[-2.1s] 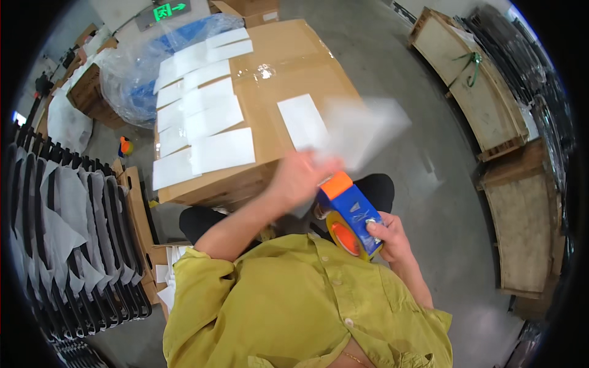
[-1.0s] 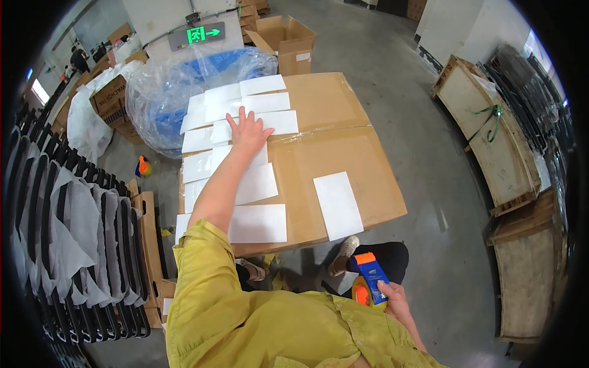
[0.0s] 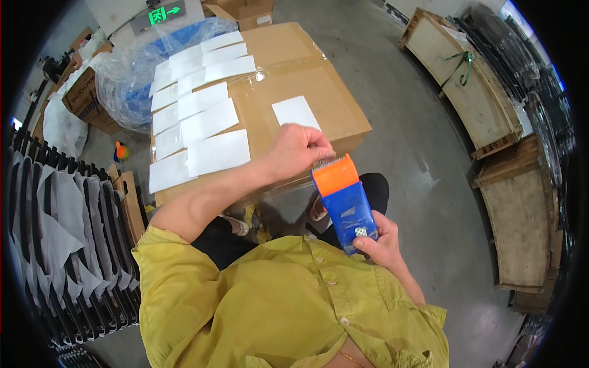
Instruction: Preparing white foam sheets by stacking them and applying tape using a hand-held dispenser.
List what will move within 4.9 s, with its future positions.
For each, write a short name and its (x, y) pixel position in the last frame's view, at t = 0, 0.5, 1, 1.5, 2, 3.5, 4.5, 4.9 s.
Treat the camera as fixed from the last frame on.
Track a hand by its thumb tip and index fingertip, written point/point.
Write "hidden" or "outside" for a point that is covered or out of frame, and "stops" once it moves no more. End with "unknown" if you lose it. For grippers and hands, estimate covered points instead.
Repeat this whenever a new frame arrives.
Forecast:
blue and orange tape dispenser: (346, 204) (330, 179) (332, 197) (335, 211) (347, 213) (318, 216) (303, 232) (309, 236)
white foam sheet: (295, 115) (295, 115) (300, 141) (274, 114) (312, 98) (231, 86) stops
left hand: (329, 154)/(326, 156) (294, 108)/(291, 102) (282, 171)/(296, 191) (286, 133)/(289, 133) (267, 116)/(274, 91) (240, 289)/(222, 289) (239, 292)/(234, 283) (198, 305)/(195, 306)
right hand: (352, 241)/(354, 227) (343, 193)/(333, 191) (349, 212)/(339, 209) (347, 241)/(347, 231) (362, 208)/(352, 213) (335, 202)/(334, 207) (320, 223)/(322, 225) (325, 226)/(324, 228)

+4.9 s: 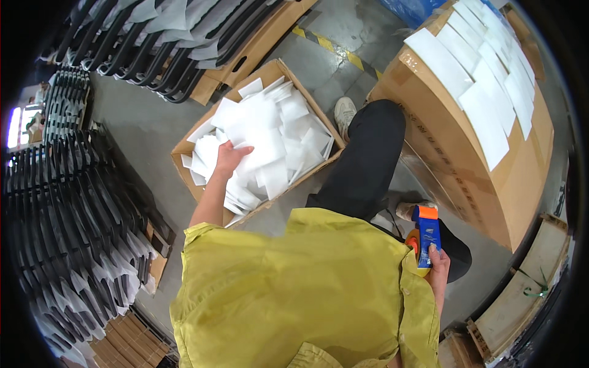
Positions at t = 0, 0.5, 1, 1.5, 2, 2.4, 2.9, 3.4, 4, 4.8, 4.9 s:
blue and orange tape dispenser: (424, 239) (434, 247) (442, 255) (442, 277) (531, 197) (534, 192) stops
stack of white foam sheets: (253, 131) (249, 129) (519, 117) (524, 156) (555, 137) (539, 153) (529, 182) (529, 188) (533, 203) (523, 200) (522, 203)
left hand: (252, 148)/(246, 143) (232, 130)/(226, 120) (515, 96)/(510, 72) (523, 144)/(519, 128) (550, 129)/(548, 107) (530, 150)/(531, 132) (514, 176)/(523, 161) (515, 167)/(520, 158) (512, 168)/(522, 165) (511, 178)/(523, 174) (511, 180)/(522, 176)
right hand: (433, 246)/(425, 242) (430, 267)/(431, 260) (436, 274)/(434, 268) (432, 290)/(429, 288) (520, 196)/(528, 200) (519, 213)/(519, 209) (512, 240)/(521, 235) (512, 238)/(519, 234) (527, 249)/(538, 240) (535, 267)/(539, 262) (534, 270)/(538, 263)

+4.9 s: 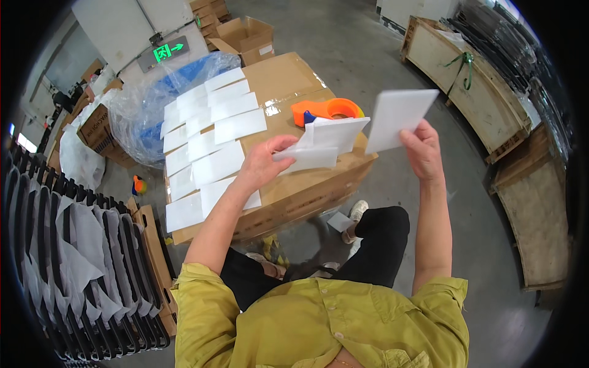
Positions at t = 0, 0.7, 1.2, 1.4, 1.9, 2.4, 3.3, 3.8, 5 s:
stack of white foam sheets: (324, 143) (331, 149) (321, 145) (329, 150) (322, 155) (227, 172) (226, 255) (264, 233) (341, 275)
white foam sheet: (399, 120) (291, 116) hidden hidden hidden hidden hidden hidden hidden
white foam sheet: (340, 222) (340, 222) (340, 222) (340, 222) (340, 222) (340, 222) (327, 239) (310, 213) hidden
left hand: (293, 160)/(295, 141) (300, 165)/(309, 146) (304, 162)/(297, 134) (308, 161)/(306, 129) (311, 171)/(308, 133) (227, 191)/(216, 166) (230, 275)/(226, 236) (259, 235)/(262, 223) (343, 285)/(344, 272)
right hand: (398, 132)/(394, 120) (315, 116)/(296, 96) (338, 148)/(337, 126) (340, 134)/(343, 118) (340, 138)/(339, 130) (362, 231)/(366, 227) (330, 237)/(329, 234) (321, 241)/(313, 236) (384, 264)/(392, 248)

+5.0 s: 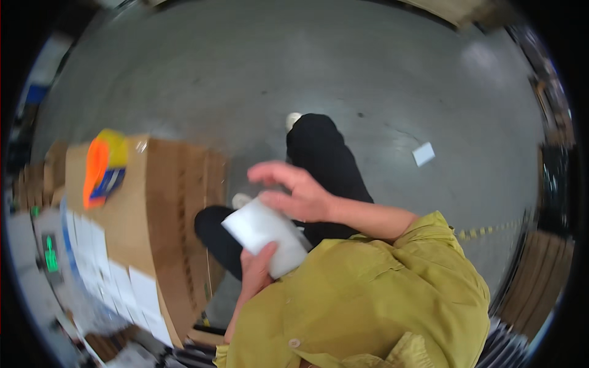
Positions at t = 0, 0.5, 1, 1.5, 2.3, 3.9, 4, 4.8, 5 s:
stack of white foam sheets: (265, 236) (236, 175) (265, 143) (263, 148) (215, 262) (122, 235) (129, 233) (123, 205) (129, 235)
white foam sheet: (423, 154) (423, 154) (421, 164) (334, 74) hidden hidden hidden hidden hidden
left hand: (274, 244)/(267, 227) (251, 169)/(234, 169) (290, 135)/(266, 134) (278, 147)/(259, 144) (230, 271)/(235, 226) (142, 251)/(113, 244) (141, 245)/(107, 236) (140, 247)/(120, 241) (149, 256)/(128, 247)
right hand: (267, 198)/(254, 177) (416, 155)/(422, 165) (412, 167)/(420, 177) (354, 86)/(346, 84) (218, 263)/(164, 209) (107, 233)/(93, 216) (111, 221)/(105, 210) (290, 221)/(290, 219) (298, 233)/(299, 229)

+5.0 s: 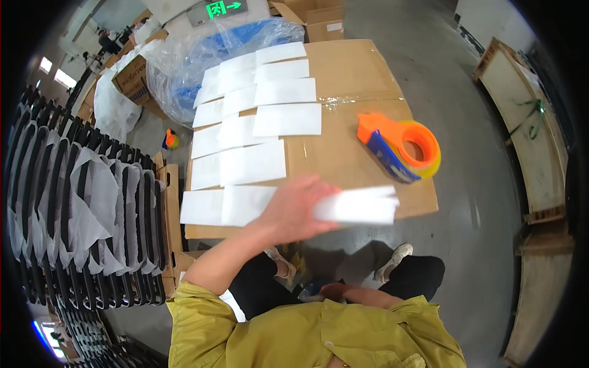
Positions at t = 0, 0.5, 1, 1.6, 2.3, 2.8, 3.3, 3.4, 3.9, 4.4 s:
blue and orange tape dispenser: (400, 147) (400, 147) (400, 148) (470, 187) (454, 265) (444, 265) (421, 294) (416, 299) (399, 307) (425, 292)
stack of white foam sheets: (357, 205) (350, 189) (332, 143) (369, 158) (395, 176) (377, 179) (385, 184) stops
left hand: (329, 223)/(333, 192) (330, 206)/(323, 171) (321, 148)/(318, 145) (370, 160)/(338, 148) (363, 190)/(425, 160) (354, 204)/(413, 190) (425, 262)/(424, 258) (418, 268)/(419, 266) (403, 277)/(396, 282) (386, 167)/(380, 166)
right hand: (321, 301)/(322, 298) (349, 282)/(352, 276) (410, 156)/(420, 140) (465, 210)/(464, 203) (448, 288)/(447, 277) (434, 303)/(439, 286) (412, 335)/(424, 306) (409, 339)/(421, 312) (402, 341)/(410, 315) (424, 323)/(425, 308)

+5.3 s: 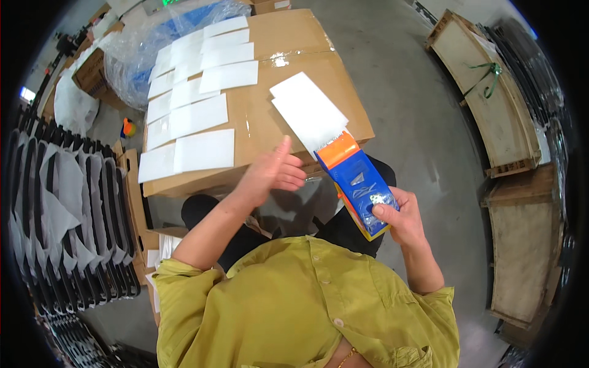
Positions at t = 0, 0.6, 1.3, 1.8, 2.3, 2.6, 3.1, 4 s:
blue and orange tape dispenser: (357, 184) (354, 222) (351, 219) (347, 220) (349, 220) (351, 221) (392, 212) (386, 160)
stack of white foam sheets: (311, 101) (311, 101) (311, 101) (311, 101) (311, 101) (329, 101) stops
white foam sheet: (306, 122) (277, 129) (218, 96) (242, 101) (233, 105) stops
left hand: (287, 137)/(296, 156) (303, 141)/(307, 136) (197, 115)/(201, 89) (226, 114)/(222, 98) (281, 123)/(281, 87) (305, 115)/(324, 96) (367, 154)/(368, 134) (323, 79)/(313, 74)
right hand: (373, 207)/(368, 201) (367, 259)/(365, 244) (365, 217)/(357, 220) (360, 220)/(351, 223) (360, 222)/(351, 224) (364, 225)/(355, 226) (403, 251)/(398, 228) (406, 179)/(396, 178)

